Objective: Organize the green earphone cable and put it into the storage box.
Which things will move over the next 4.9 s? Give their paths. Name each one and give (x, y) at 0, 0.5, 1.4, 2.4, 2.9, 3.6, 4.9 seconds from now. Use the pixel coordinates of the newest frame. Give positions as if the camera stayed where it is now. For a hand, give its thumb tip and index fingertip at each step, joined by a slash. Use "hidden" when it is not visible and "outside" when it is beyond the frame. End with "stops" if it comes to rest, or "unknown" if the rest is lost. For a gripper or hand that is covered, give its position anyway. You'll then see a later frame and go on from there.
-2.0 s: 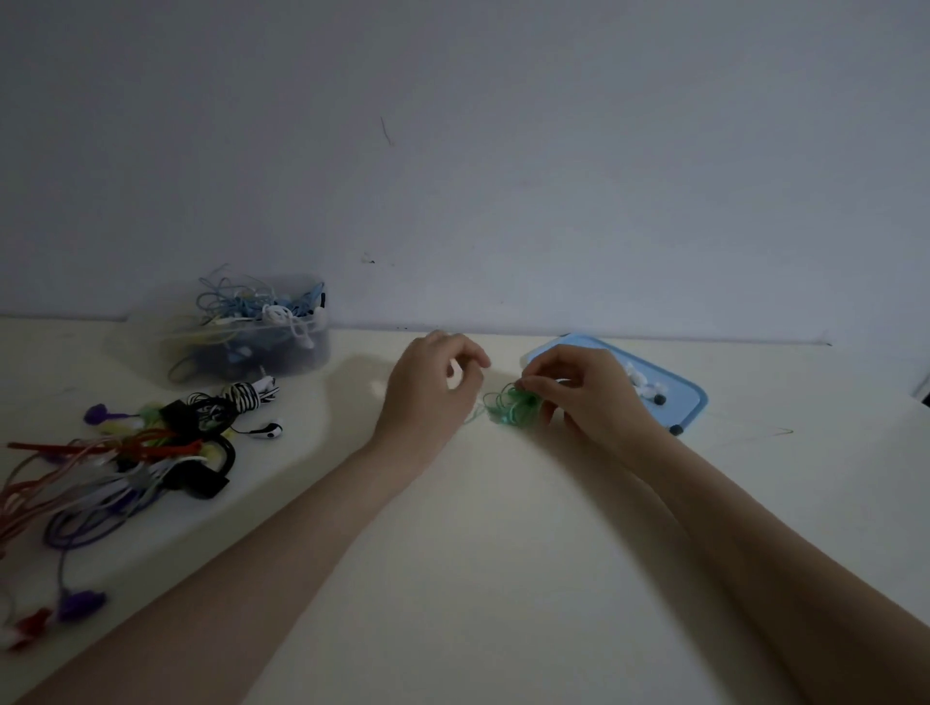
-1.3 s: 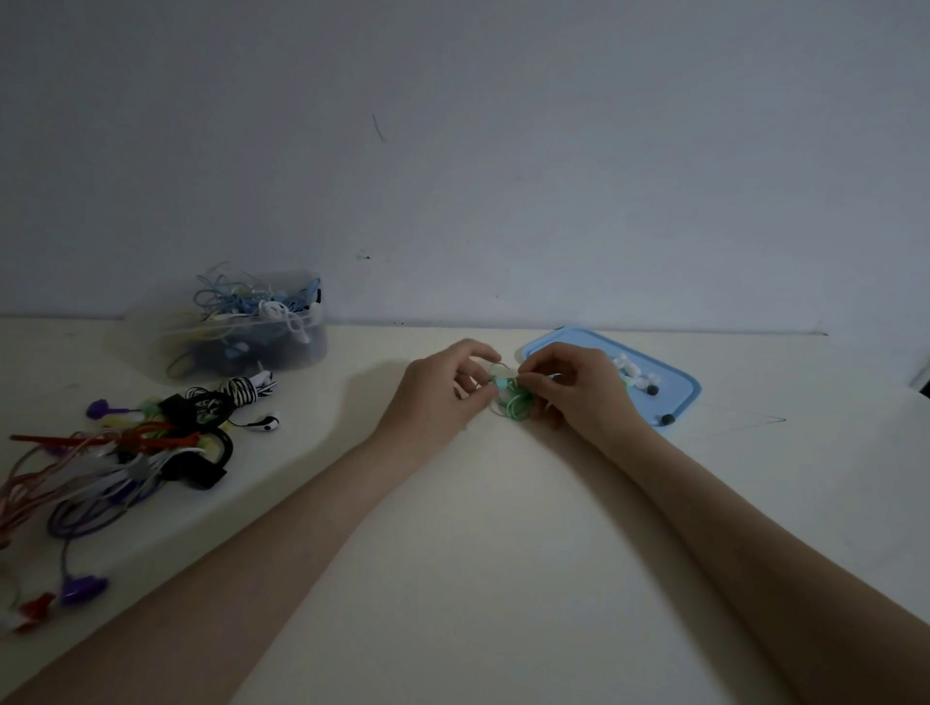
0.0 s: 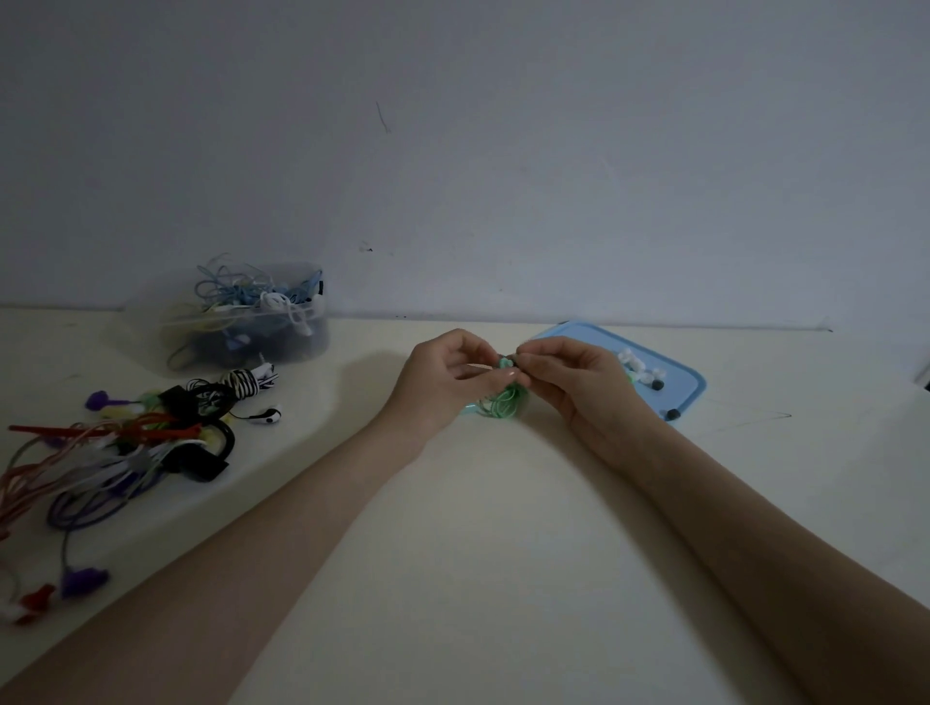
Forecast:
green silicone ear tip: hidden hidden (516, 355) (517, 363) (517, 365) (512, 362) (499, 363)
left hand: (511, 375)/(494, 364) (495, 361)/(499, 350) (505, 362)/(507, 354) (505, 369)/(510, 359) (502, 369)/(513, 359) (501, 362)/(505, 355) (489, 361)/(502, 358)
right hand: (521, 360)/(519, 354) (519, 354)/(510, 352) (525, 349)/(519, 348) (524, 369)/(510, 365) (521, 370)/(504, 371) (519, 363)/(506, 361) (503, 363)/(498, 368)

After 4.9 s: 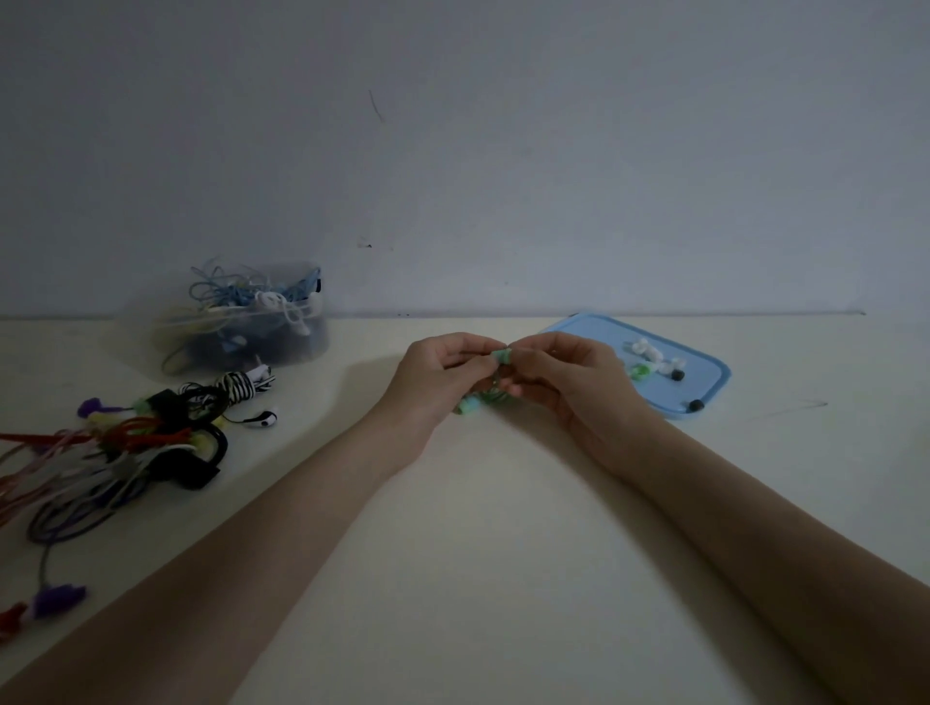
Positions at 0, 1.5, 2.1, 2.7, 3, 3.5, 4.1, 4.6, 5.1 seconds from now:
right hand: (510, 355)/(504, 359) (513, 353)/(500, 347) (519, 353)/(506, 345) (523, 351)/(506, 348) (524, 348)/(518, 345) (520, 354)/(514, 351) (523, 349)/(514, 351) (515, 352)/(506, 351) (517, 350)/(507, 343)

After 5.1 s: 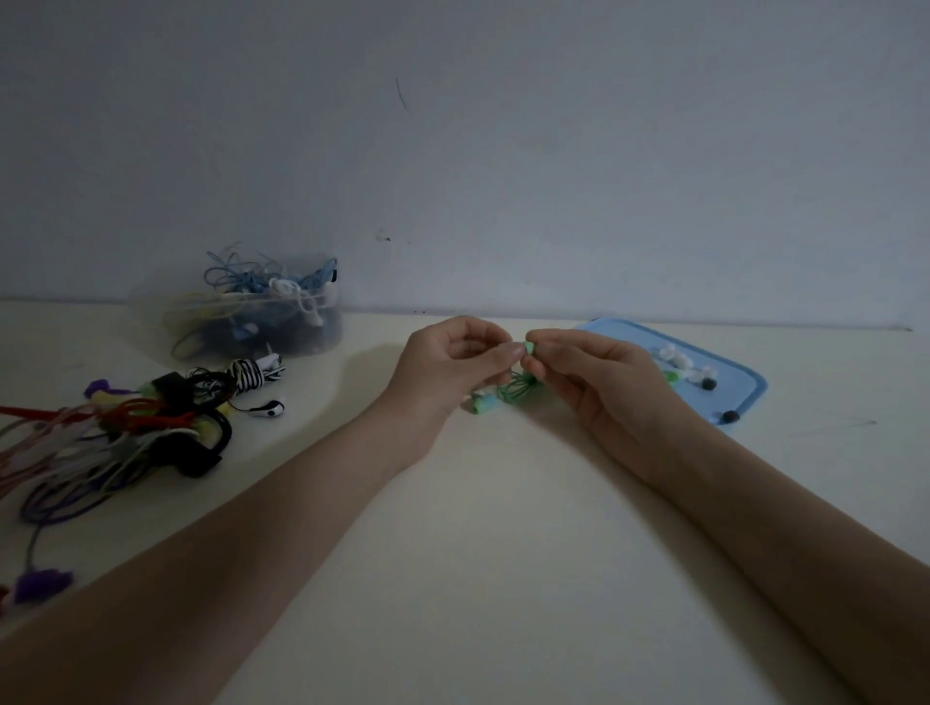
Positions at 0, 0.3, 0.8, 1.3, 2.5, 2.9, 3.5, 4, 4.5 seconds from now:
left hand: (519, 349)/(511, 344) (518, 349)/(526, 340) (522, 352)/(523, 343) (523, 358)/(530, 345) (520, 353)/(528, 344) (520, 361)/(523, 349) (523, 369)/(531, 353) (520, 356)/(534, 346) (523, 372)/(533, 353)
right hand: (537, 348)/(527, 340) (540, 345)/(534, 339) (543, 344)/(528, 340) (545, 350)/(532, 348) (534, 350)/(526, 349) (535, 351)/(531, 354) (537, 353)/(529, 358) (542, 344)/(537, 352) (536, 353)/(528, 361)

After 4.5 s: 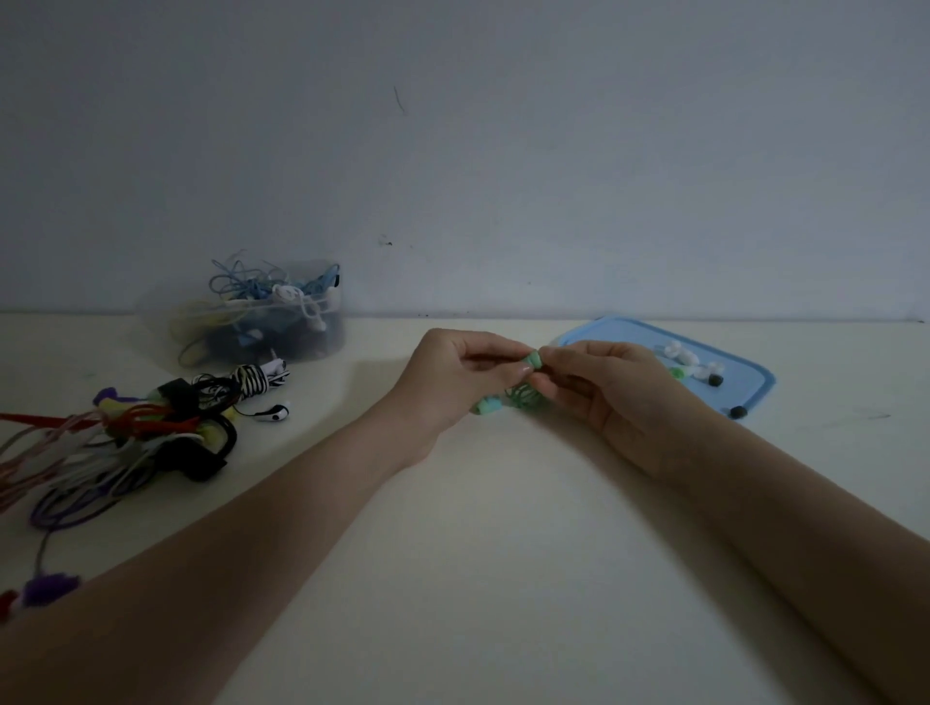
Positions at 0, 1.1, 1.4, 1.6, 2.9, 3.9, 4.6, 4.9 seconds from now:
green earphone cable: (520, 395) (526, 387) (526, 388) (530, 387) (512, 393) (573, 393) (557, 392) (555, 391)
left hand: (526, 372)/(536, 352) (529, 353)/(547, 315) (527, 360)/(547, 325) (526, 367)/(541, 343) (520, 369)/(539, 346) (588, 368)/(607, 336) (564, 360)/(572, 345) (562, 362)/(570, 345)
right hand: (538, 352)/(531, 361) (550, 345)/(535, 347) (546, 352)/(536, 351) (545, 355)/(539, 359) (527, 364)/(527, 365) (668, 337)/(653, 340) (652, 370)/(667, 350) (669, 350)/(672, 332)

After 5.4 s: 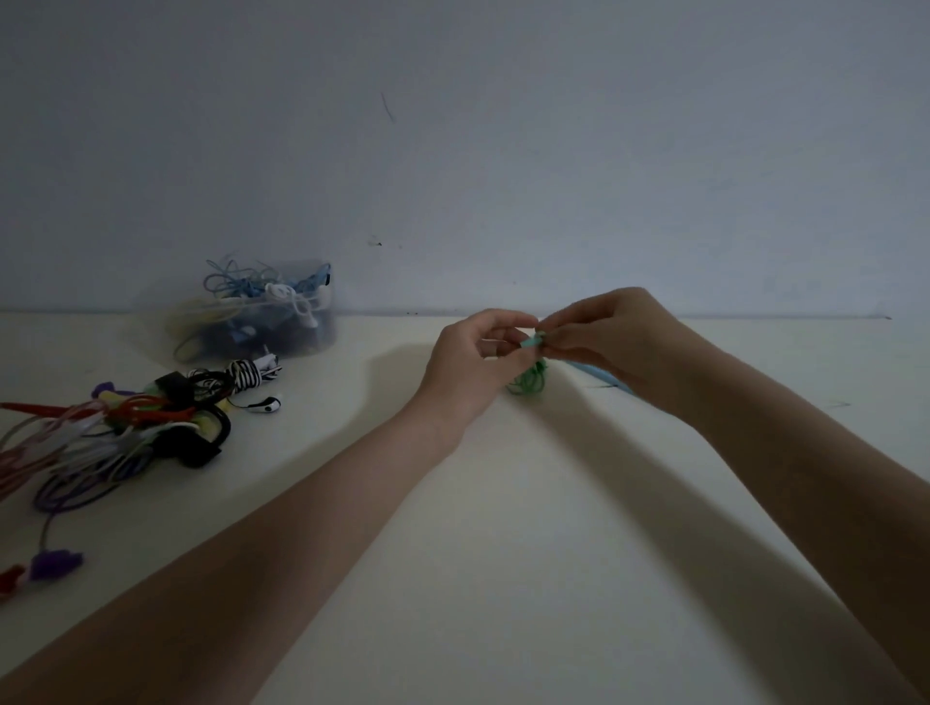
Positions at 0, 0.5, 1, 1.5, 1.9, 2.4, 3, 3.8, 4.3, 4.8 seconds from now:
green earphone cable: (529, 376) (525, 378) (525, 377) (524, 382) (525, 382) (525, 381) (519, 376) (521, 381) (517, 381) (506, 377)
pale green silicone ear tip: (539, 339) (537, 342) (541, 342) (540, 346) (538, 343) (542, 345) (538, 349) (531, 345) (524, 343) (520, 339)
left hand: (539, 349)/(539, 322) (535, 354)/(537, 328) (535, 360)/(536, 334) (532, 358)/(535, 335) (528, 355)/(532, 331) (532, 357)/(536, 336) (528, 362)/(539, 335) (522, 354)/(526, 334) (517, 348)/(521, 331) (512, 353)/(518, 323)
right hand: (548, 342)/(540, 338) (546, 337)/(542, 341) (550, 343)/(537, 342) (546, 347)/(534, 347) (543, 342)/(527, 347) (546, 346)/(536, 349) (542, 355)/(531, 354) (539, 353)/(527, 351) (534, 346)/(529, 341) (526, 345)/(521, 338)

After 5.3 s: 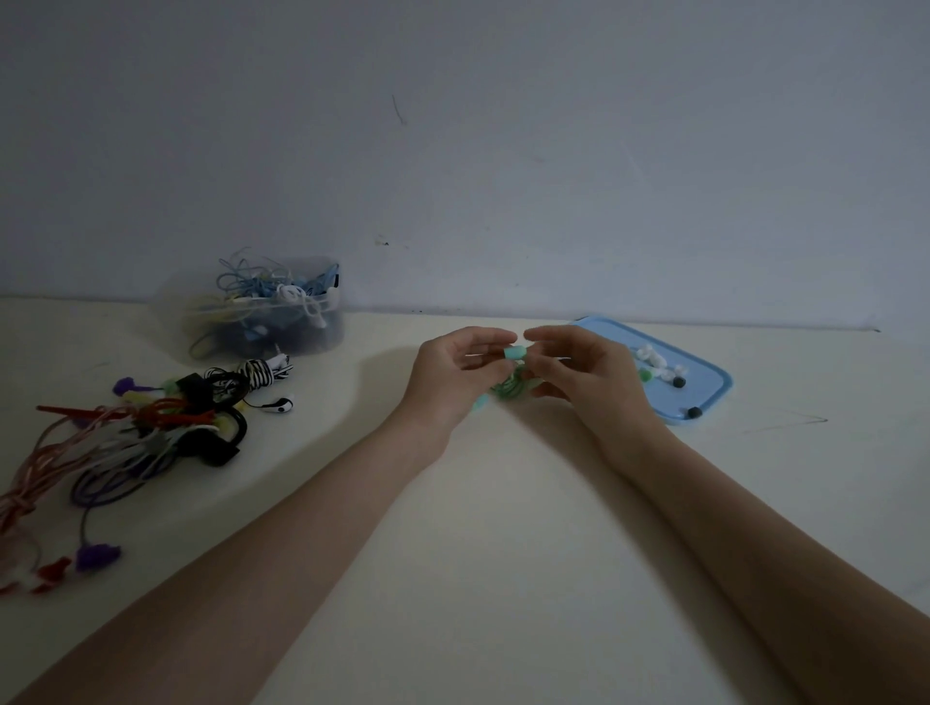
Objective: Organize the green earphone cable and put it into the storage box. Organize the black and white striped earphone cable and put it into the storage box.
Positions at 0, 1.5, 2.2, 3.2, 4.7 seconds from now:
green earphone cable: (509, 382) (373, 213) (246, 284) (255, 279) (255, 279)
black and white striped earphone cable: (259, 372) (259, 372) (259, 372) (261, 369) (519, 410)
left hand: (512, 361)/(516, 337) (343, 257)/(361, 244) (255, 292)/(267, 292) (246, 245)/(242, 272) (489, 372)/(534, 376)
right hand: (529, 359)/(521, 341) (405, 217)/(392, 199) (291, 276)/(286, 292) (284, 383)/(283, 365) (550, 345)/(520, 328)

